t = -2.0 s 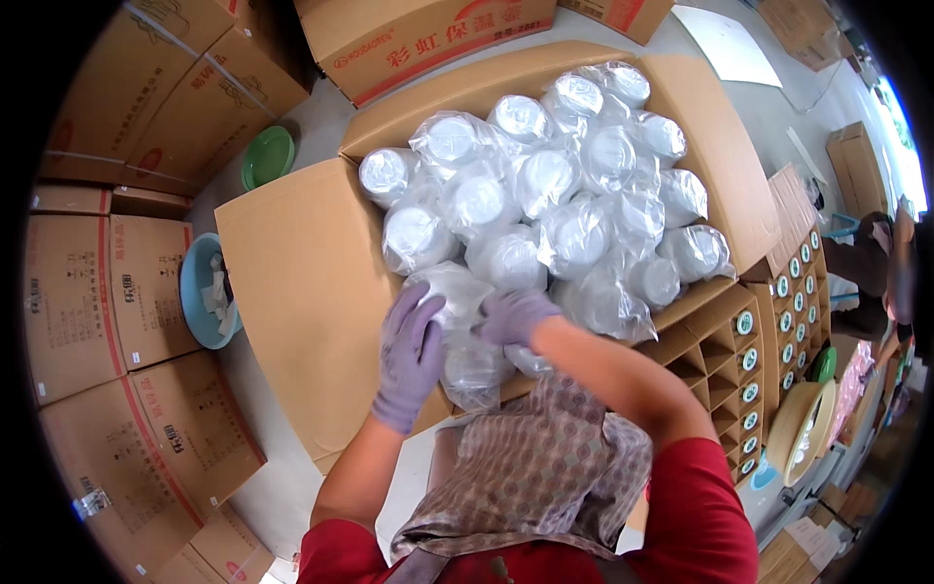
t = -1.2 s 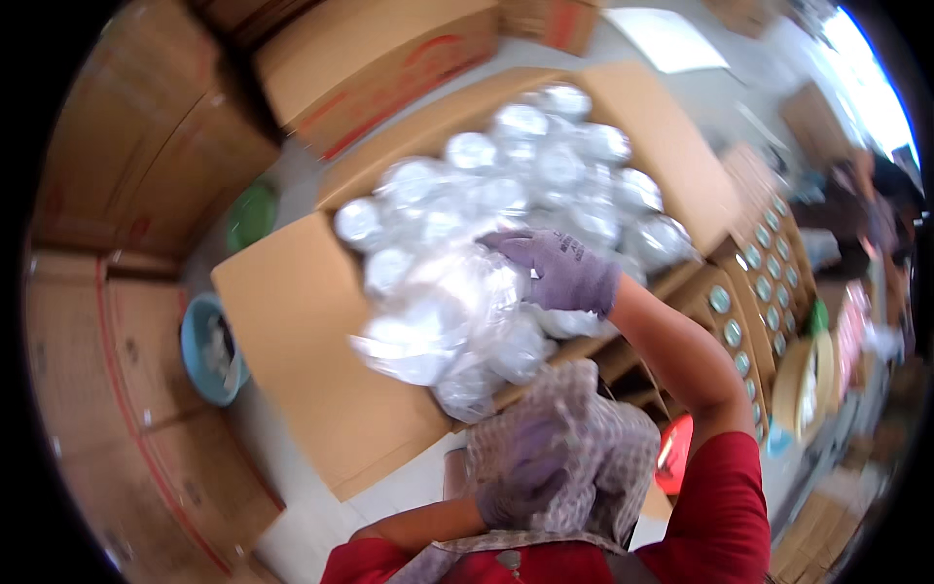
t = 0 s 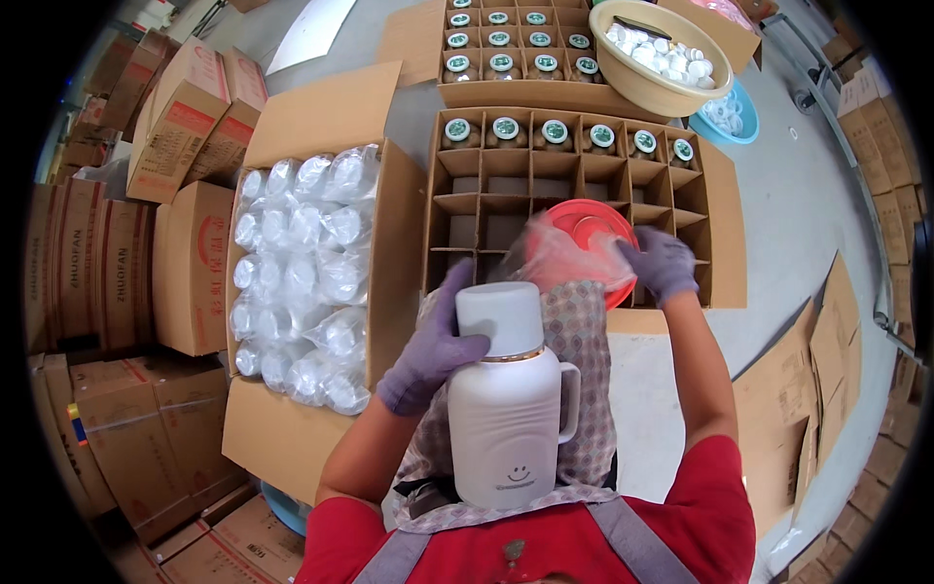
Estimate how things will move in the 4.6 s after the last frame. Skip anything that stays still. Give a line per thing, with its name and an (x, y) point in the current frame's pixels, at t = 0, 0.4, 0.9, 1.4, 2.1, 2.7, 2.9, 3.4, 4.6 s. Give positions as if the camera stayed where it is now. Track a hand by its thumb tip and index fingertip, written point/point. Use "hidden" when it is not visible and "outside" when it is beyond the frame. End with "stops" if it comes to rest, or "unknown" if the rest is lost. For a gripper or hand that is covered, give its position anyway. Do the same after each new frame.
white thermos jug with smiley face: (505, 423) (509, 419) (523, 442) (487, 438) (479, 466) (534, 480) (534, 480) (516, 454) (520, 367)
clear plastic bag: (566, 258) (636, 250) stops
light grey thermos cup lid: (499, 317) (628, 203) (593, 247) (599, 254) stops
round grey thermos base with black center: hidden hidden hidden hidden (597, 463) (619, 470) (652, 414) (633, 261) (572, 239)
silver glass vacuum liner: (458, 134) (458, 134) (458, 134) (458, 134) (458, 134) (458, 134) (458, 134) (458, 134) (455, 111)
left hand: (492, 346)/(467, 267) (504, 394)/(472, 250) (514, 506)/(530, 344) (420, 548)/(322, 436) (371, 482)/(352, 447) (549, 447)/(560, 381) (609, 452)/(656, 419) (535, 413)/(543, 354) (514, 290)/(507, 239)
right hand: (621, 246)/(635, 225) (601, 269)/(620, 192) (597, 260)/(610, 223) (611, 374)/(598, 318) (575, 526)/(593, 397) (605, 520)/(698, 353) (594, 466)/(655, 316) (675, 247)/(642, 227) (469, 113)/(461, 78)

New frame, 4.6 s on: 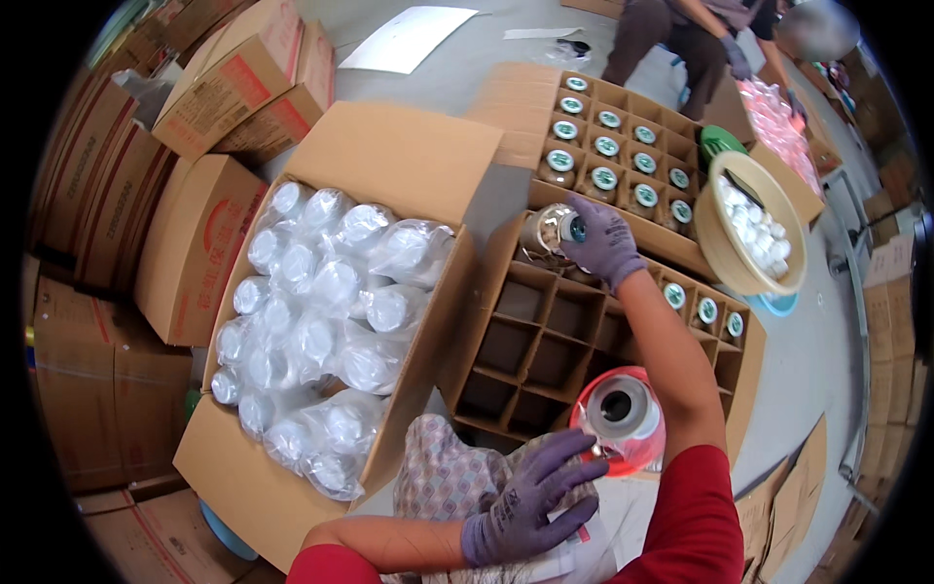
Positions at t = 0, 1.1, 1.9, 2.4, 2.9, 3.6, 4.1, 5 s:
white thermos jug with smiley face: (562, 552) outside outside outside outside outside outside outside
round grey thermos base with black center: (619, 407) (619, 407) (619, 407) (619, 407) (619, 407) (609, 392) outside outside
silver glass vacuum liner: (552, 235) hidden outside outside hidden hidden hidden hidden
left hand: (590, 503)/(605, 463) outside outside outside outside outside outside outside
right hand: (565, 244)/(571, 199) outside outside unknown

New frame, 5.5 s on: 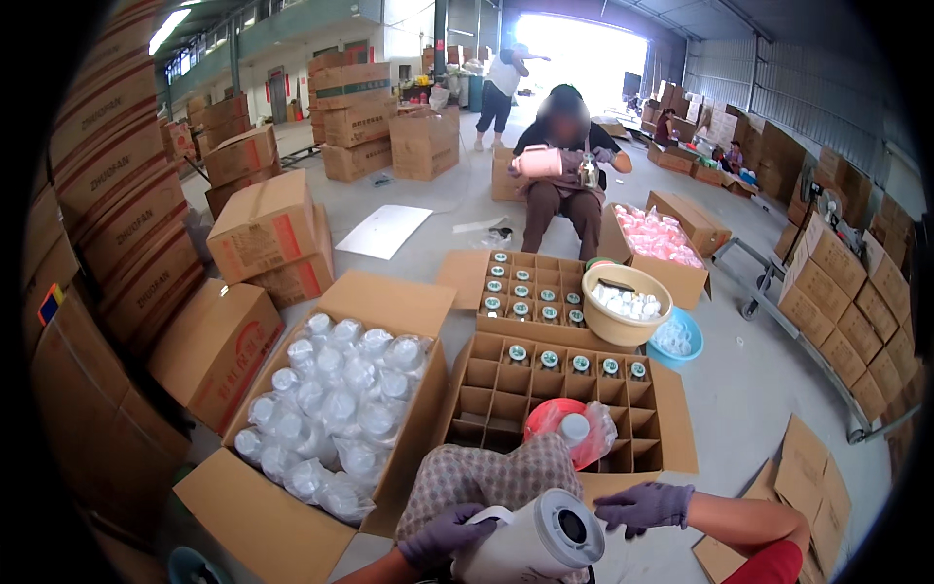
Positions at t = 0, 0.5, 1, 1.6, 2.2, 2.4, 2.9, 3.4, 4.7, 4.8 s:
white thermos jug with smiley face: (518, 545) (523, 564) (477, 560) (495, 548) (509, 540) (508, 548) (539, 536) (529, 537) (508, 497) (507, 499)
round grey thermos base with black center: (569, 527) (576, 548) (516, 553) (547, 527) (561, 519) (549, 524) (560, 517) (571, 510) (530, 486) (530, 487)
left hand: (495, 523)/(503, 518) (498, 559)/(504, 537) (473, 526)/(486, 521) (477, 534)/(488, 516) (520, 582)/(516, 558) (492, 570)/(492, 557) (538, 578)/(539, 555) (517, 565)/(524, 543) (478, 507)/(479, 485) (478, 507)/(478, 484)
right hand: (589, 521)/(593, 492) (583, 580)/(580, 491) outside/(488, 574) (552, 552)/(532, 504) (535, 513)/(535, 483) (543, 523)/(537, 485) (552, 482)/(549, 467) (566, 506)/(556, 466) (557, 463)/(553, 456) (557, 463)/(552, 456)

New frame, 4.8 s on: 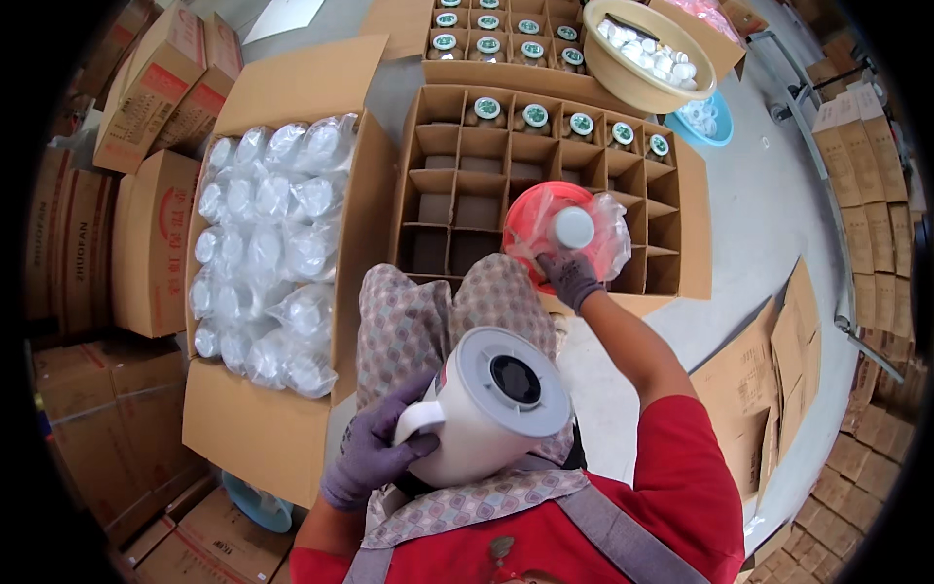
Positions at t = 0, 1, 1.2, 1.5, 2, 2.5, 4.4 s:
white thermos jug with smiley face: (479, 418) (466, 498) (474, 496) (458, 512) (458, 492) (476, 482) (412, 186)
round grey thermos base with black center: (512, 381) (527, 478) (528, 474) (515, 489) (519, 458) (517, 447) hidden
small metal pronged wrench: (541, 274) (524, 501) (537, 484) (520, 528) (516, 488) (577, 402) (559, 266)
left hand: (437, 444)/(436, 390) (443, 497)/(445, 472) (458, 510)/(440, 498) (428, 500)/(438, 463) (441, 477)/(449, 427) (444, 487)/(439, 470) (374, 244)/(393, 226)
right hand: (554, 269)/(547, 258) (539, 480)/(526, 470) (563, 445)/(547, 440) (554, 529)/(527, 540) (536, 470)/(512, 464) (588, 401)/(570, 381) (631, 46)/(651, 25)

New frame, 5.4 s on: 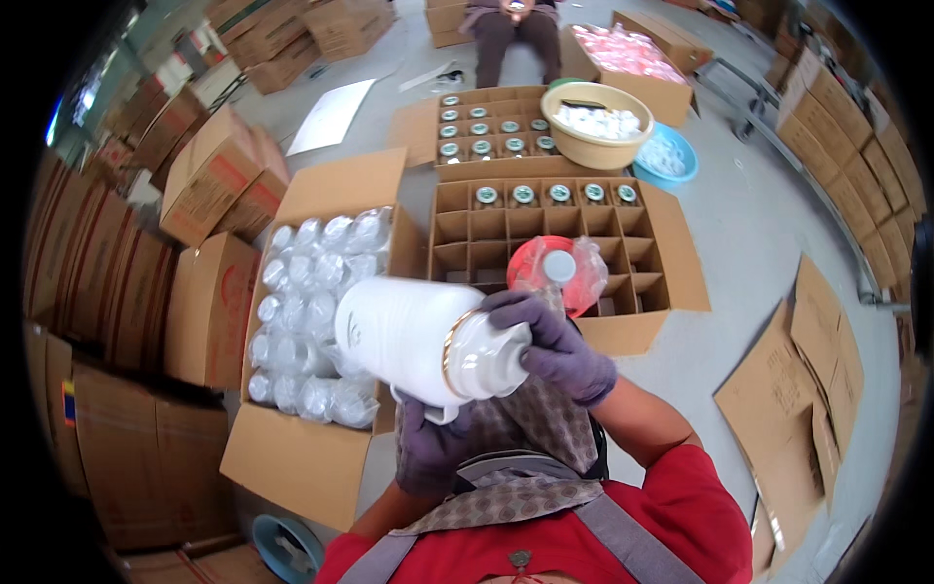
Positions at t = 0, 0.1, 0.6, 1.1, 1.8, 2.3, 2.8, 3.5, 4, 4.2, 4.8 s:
white thermos jug with smiley face: (416, 339) (414, 354) (419, 294) (414, 294) (485, 423) (485, 426) (496, 406) (496, 406) (496, 406) (496, 406) (536, 369)
clear plastic bag: (579, 272) (579, 272) (579, 272) (579, 272) (579, 272) (579, 272) (561, 260) (468, 304) (474, 378) (481, 389) (524, 364)
light grey thermos cup lid: (558, 267) (558, 267) (566, 267) (505, 275) (516, 336) (486, 349) (485, 332) (485, 332) (485, 332) (485, 332) (533, 308)
white thermos stopper: (511, 355) (499, 374) (501, 276) hidden hidden hidden hidden hidden hidden hidden hidden
left hand: (424, 388)/(437, 361) (417, 394)/(440, 370) (400, 326)/(429, 310) (406, 329)/(429, 309) (435, 397)/(446, 392) (441, 424)/(471, 399) (432, 321)/(440, 293) (432, 350)/(439, 337) (425, 443)/(419, 418) (439, 517)/(441, 502) (550, 475)/(560, 438)
right hand: (519, 361)/(492, 324) (505, 380)/(483, 341) (550, 269)/(559, 244) (527, 300)/(524, 228) (537, 331)/(508, 311) (490, 344)/(493, 321) (528, 260)/(532, 267) (561, 367)/(552, 361) (559, 457)/(549, 447) (566, 483)/(569, 473) (576, 370)/(567, 350)

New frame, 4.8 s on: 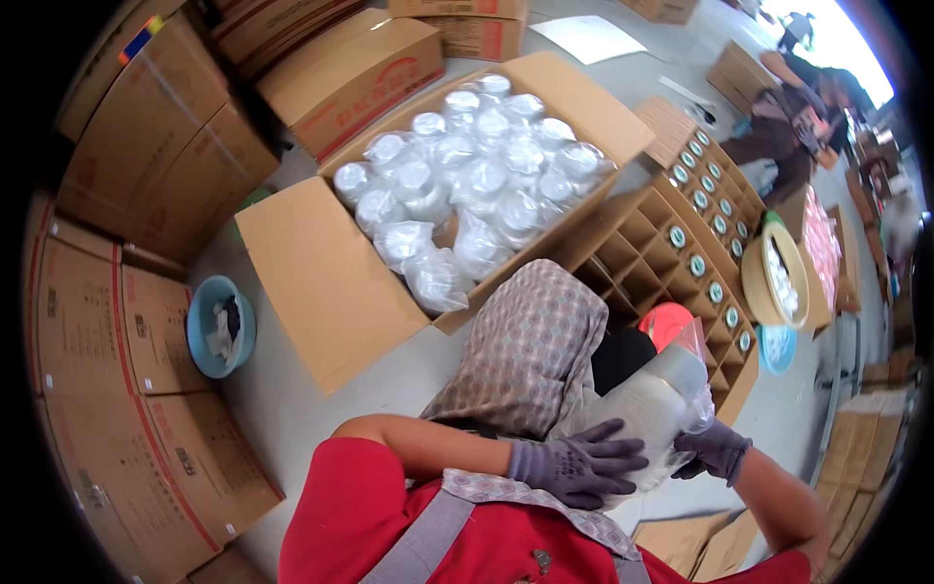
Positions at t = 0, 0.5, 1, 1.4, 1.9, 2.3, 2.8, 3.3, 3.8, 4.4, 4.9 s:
white thermos jug with smiley face: (639, 416) (465, 178) (451, 215) (496, 214) stops
clear plastic bag: (645, 409) (467, 161) (448, 204) (495, 213) stops
light grey thermos cup lid: (677, 372) (517, 154) (448, 229) (445, 208) stops
white thermos jug with smiley face: (485, 185) (485, 185) (485, 185) (485, 185) (481, 188) (514, 70) (680, 413) (711, 400) (762, 362) (726, 375) (686, 441)
clear plastic bag: (485, 182) (485, 182) (485, 182) (485, 182) (483, 197) (511, 102) (619, 387) (686, 353) (673, 315) stops
light grey thermos cup lid: (486, 177) (486, 177) (486, 177) (486, 177) (480, 192) (495, 65) (688, 339) (683, 343) (714, 332) (710, 325) (702, 332)
left hand: (593, 508)/(630, 490) (396, 273)/(390, 258) (456, 300)/(456, 273) (534, 311)/(539, 284) (529, 306)/(536, 273) (512, 274)/(497, 247) (627, 300)/(638, 313) (652, 319)/(658, 301) (680, 361)/(659, 251) (667, 417)/(724, 331) (670, 465)/(727, 421)
right hand: (672, 448)/(667, 423) (517, 203)/(518, 196) (469, 245)/(478, 240) (494, 186)/(490, 186) (492, 186)/(487, 184) (570, 136)/(561, 119) (678, 356)/(695, 320) (724, 354)/(737, 358) (680, 367)/(684, 305) (692, 335)/(720, 311) (708, 371)/(720, 354)

